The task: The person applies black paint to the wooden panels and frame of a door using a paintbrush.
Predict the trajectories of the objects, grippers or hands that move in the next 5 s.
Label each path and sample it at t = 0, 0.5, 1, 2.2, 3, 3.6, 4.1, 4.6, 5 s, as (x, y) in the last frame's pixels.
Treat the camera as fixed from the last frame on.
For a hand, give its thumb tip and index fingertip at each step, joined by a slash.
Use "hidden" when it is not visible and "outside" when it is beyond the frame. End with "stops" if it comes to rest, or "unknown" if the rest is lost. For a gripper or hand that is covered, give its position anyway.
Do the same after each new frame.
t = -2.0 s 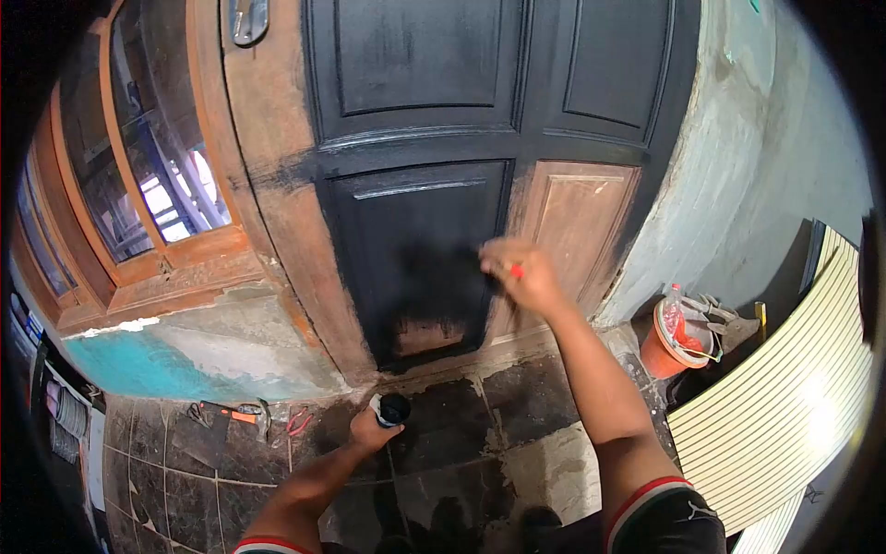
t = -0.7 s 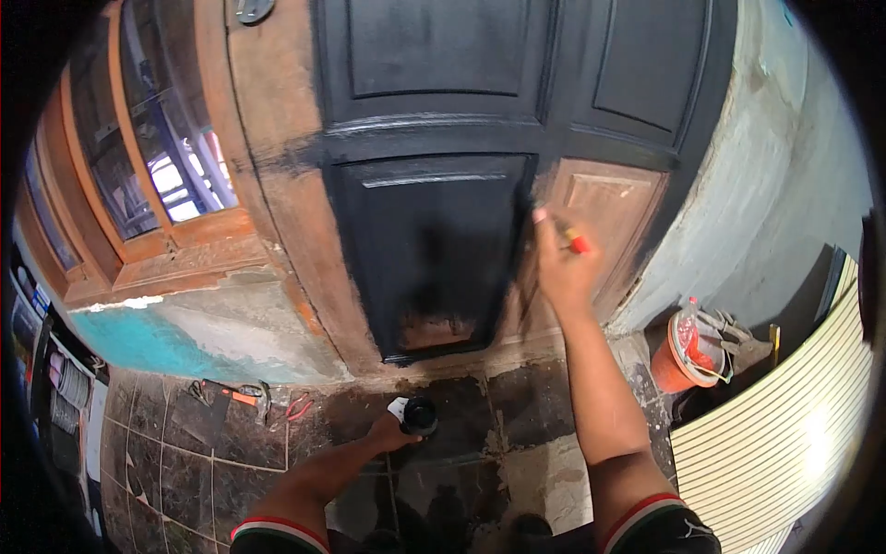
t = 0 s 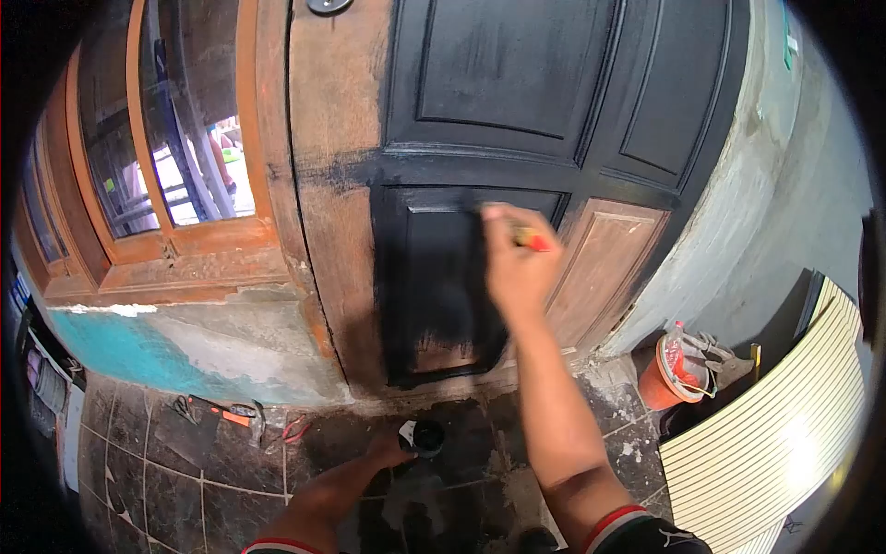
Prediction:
paintbrush with red-tipped handle: (521, 235) (418, 247) (539, 303) (561, 289) (537, 317) (459, 389) (478, 394) (501, 386) (489, 390)
small can of black paint: (424, 439) (429, 436) (422, 442) (414, 448) (407, 451) (376, 446) (347, 441) (351, 449) (363, 449)
left hand: (417, 456)/(407, 421) (437, 456)/(424, 426) (429, 462)/(414, 434) (421, 468)/(407, 440) (412, 472)/(399, 441) (391, 467)/(376, 442) (364, 461)/(349, 439) (367, 470)/(352, 444) (378, 470)/(365, 445)
right hand: (492, 212)/(494, 211) (394, 228)/(400, 219) (533, 299)/(536, 293) (553, 284)/(555, 279) (530, 303)/(533, 299) (452, 382)/(453, 384) (469, 384)/(464, 384) (503, 381)/(499, 381) (487, 383)/(482, 385)

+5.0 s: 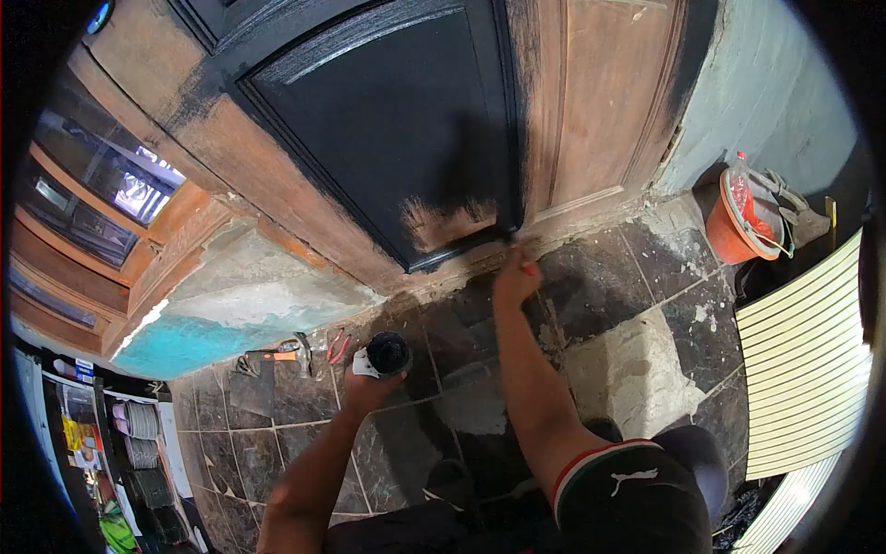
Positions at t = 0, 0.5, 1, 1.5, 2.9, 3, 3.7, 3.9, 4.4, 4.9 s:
paintbrush with red-tipped handle: (519, 255) (425, 283) (385, 213) (415, 278) (462, 316) (463, 313) (471, 341) (491, 313) (514, 226) (517, 227)
small can of black paint: (385, 356) (373, 354) (373, 355) (390, 353) (454, 319) (453, 315) (441, 315) (437, 313) (417, 331) (417, 331)
left hand: (404, 376)/(387, 351) (395, 372)/(378, 346) (392, 374)/(373, 354) (407, 373)/(385, 346) (469, 345)/(436, 293) (464, 343)/(434, 292) (452, 339)/(421, 295) (448, 338)/(416, 300) (431, 351)/(407, 326) (429, 353)/(406, 328)
right hand: (514, 247)/(510, 249) (418, 281)/(420, 278) (363, 210)/(365, 203) (411, 279)/(414, 278) (460, 327)/(456, 319) (458, 323)/(453, 314) (473, 338)/(454, 336) (486, 315)/(469, 309) (518, 234)/(498, 226) (518, 235)/(497, 227)

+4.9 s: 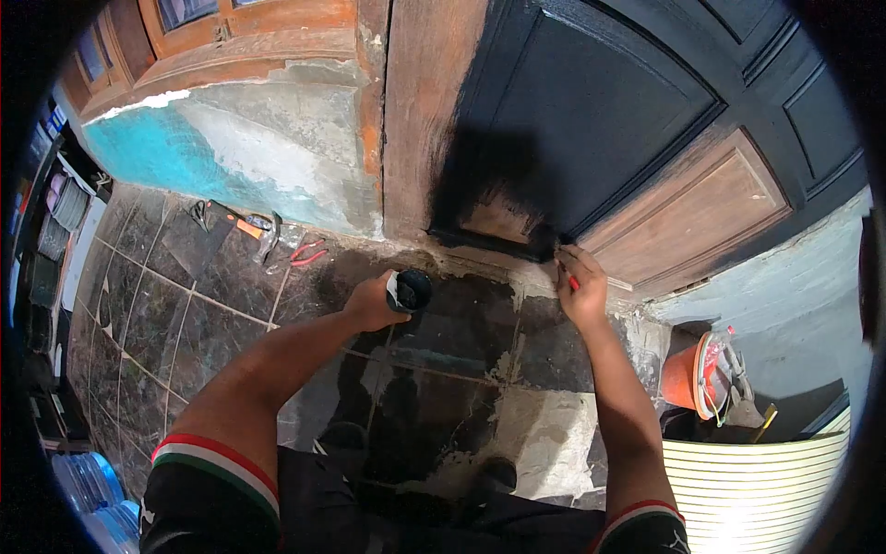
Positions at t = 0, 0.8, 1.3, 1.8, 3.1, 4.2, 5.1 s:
paintbrush with red-tipped handle: (566, 266) (583, 251) (582, 264) (560, 275) (503, 275) (513, 279) (497, 272)
left hand: (407, 318)/(399, 281) (407, 317)/(400, 281) (405, 316)/(398, 280) (402, 313)/(397, 277) (384, 312)/(380, 278) (392, 319)/(396, 273) (391, 324)/(398, 274)
right hand: (562, 272)/(553, 254) (579, 256)/(576, 242) (576, 265)/(572, 255) (559, 267)/(558, 266) (506, 278)/(506, 272) (515, 286)/(511, 270) (500, 279)/(493, 264)

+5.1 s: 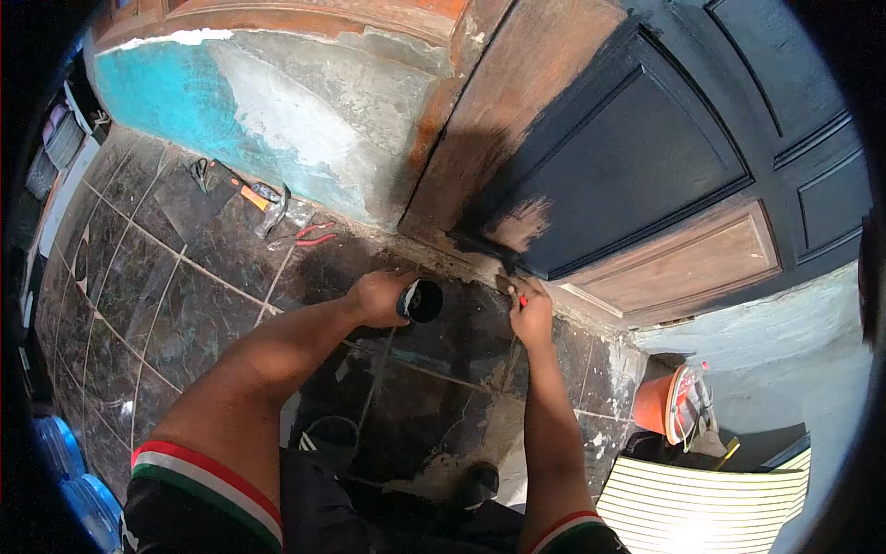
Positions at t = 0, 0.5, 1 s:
paintbrush with red-tipped handle: (515, 285) (561, 260) (523, 278)
right hand: (517, 292)/(512, 277) (561, 257)/(563, 245) (523, 279)/(520, 268)

